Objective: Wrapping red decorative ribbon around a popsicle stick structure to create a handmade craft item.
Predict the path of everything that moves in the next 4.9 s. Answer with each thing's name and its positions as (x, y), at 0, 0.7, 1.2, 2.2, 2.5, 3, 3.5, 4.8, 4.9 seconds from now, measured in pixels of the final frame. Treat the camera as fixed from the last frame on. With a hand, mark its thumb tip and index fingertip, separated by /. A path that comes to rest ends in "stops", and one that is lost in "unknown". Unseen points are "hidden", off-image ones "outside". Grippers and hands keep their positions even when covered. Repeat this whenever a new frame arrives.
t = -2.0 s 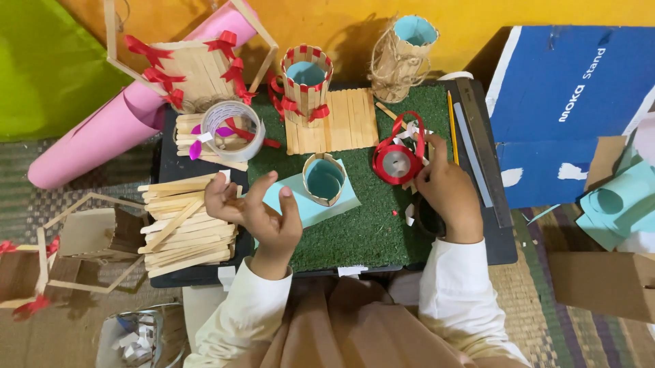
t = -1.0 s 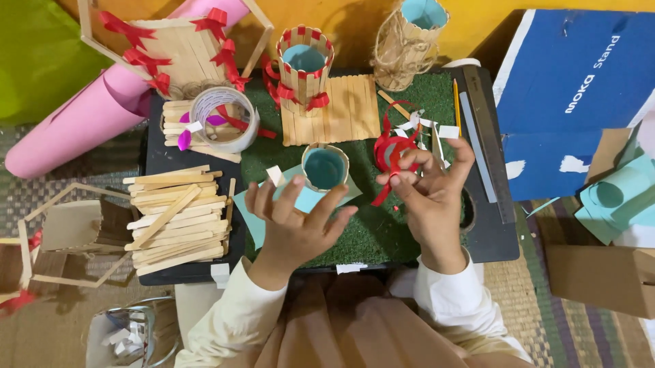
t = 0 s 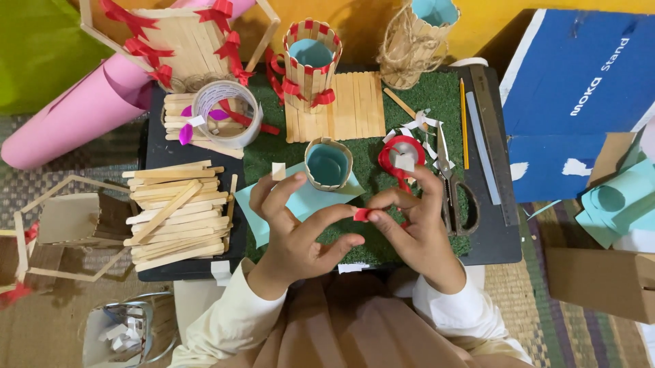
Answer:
red ribbon with spool: (394, 179) (405, 202) (398, 208) (389, 216) (373, 216) (367, 223) (376, 202) (386, 195) (386, 195)
small white tape piece: (278, 171) (259, 210) (273, 195) (267, 188) (275, 184) (283, 184) (288, 176) (304, 184) (304, 184)
small white tape piece: (444, 168) (438, 265) (412, 273) (416, 223) (400, 180) (401, 180) (394, 215) (369, 220) (369, 220)
left hand: (365, 235)/(357, 217) (351, 231)/(360, 228) (359, 245)/(351, 240) (345, 228)/(345, 220) (355, 228)/(350, 209) (354, 226)/(353, 219) (350, 222)/(348, 216) (358, 230)/(364, 218) (359, 231)/(364, 219)
right hand: (374, 216)/(404, 164) (381, 217)/(413, 238) (378, 236)/(419, 272) (378, 237)/(408, 214) (368, 228)/(400, 185) (370, 227)/(404, 183) (394, 225)/(394, 214) (371, 225)/(377, 223) (371, 225)/(378, 223)

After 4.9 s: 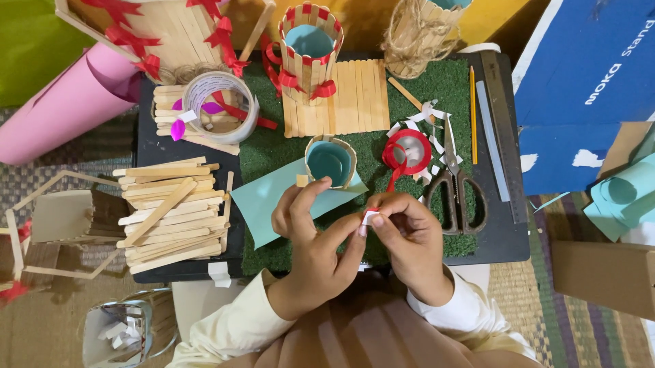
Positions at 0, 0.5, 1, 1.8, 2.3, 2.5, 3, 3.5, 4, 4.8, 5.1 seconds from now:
red ribbon with spool: (389, 191) (392, 190) (397, 188) (393, 186) (380, 194) (366, 222) (370, 214) (359, 214) (357, 211) stops
small popsicle stick cup with blue lining: (331, 164) (331, 164) (331, 164) (331, 164) (331, 164) (328, 164) (344, 104) stops
small white tape piece: (302, 180) (303, 184) (274, 183) (285, 178) (252, 185) (252, 202) (266, 149) (284, 148) (282, 151) (301, 154) (298, 153)
small white tape piece: (370, 218) (375, 220) (370, 226) (366, 218) (346, 216) (348, 228) (339, 175) (349, 184) (351, 185) hidden hidden
left hand: (360, 229)/(365, 217) (362, 231)/(367, 219) (358, 231)/(354, 209) (361, 225)/(358, 218) (338, 222)/(336, 216) (339, 234)/(340, 235) (334, 179)/(332, 182) (344, 190)/(344, 192) (341, 188)/(342, 192) (345, 192)/(346, 198) (344, 193)/(346, 199)
right hand: (373, 222)/(380, 220) (375, 224)/(384, 222) (368, 232)/(383, 232) (373, 221)/(397, 201) (372, 194)/(378, 165) (348, 171)/(343, 162) (361, 131)/(360, 100) (351, 192)/(369, 154) (370, 189)/(357, 189) (359, 192)/(355, 191) (360, 193)/(354, 191)

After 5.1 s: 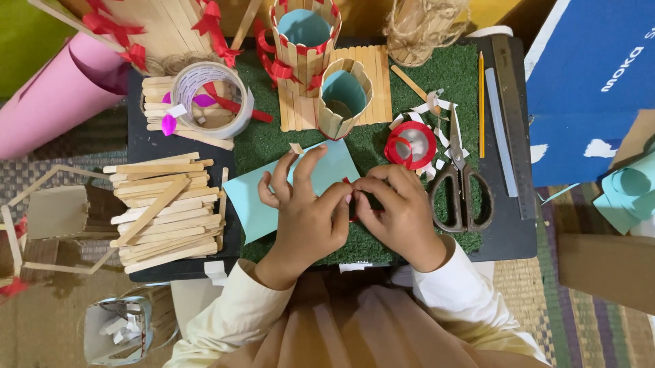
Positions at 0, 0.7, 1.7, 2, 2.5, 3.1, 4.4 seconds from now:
red ribbon with spool: (354, 204) (358, 213) (359, 210) (359, 211) (360, 212) (356, 216) (371, 208)
left hand: (344, 190)/(346, 196) (346, 190)/(349, 194) (343, 192)/(344, 197) (343, 191)/(345, 199) (344, 192)/(344, 200) (346, 193)/(348, 199) (363, 205)/(358, 198)
right hand: (360, 189)/(354, 188) (364, 188)/(348, 181) (357, 193)/(352, 191) (357, 191)/(354, 191) (360, 193)/(354, 192) (363, 188)/(359, 191) (364, 204)/(363, 202)

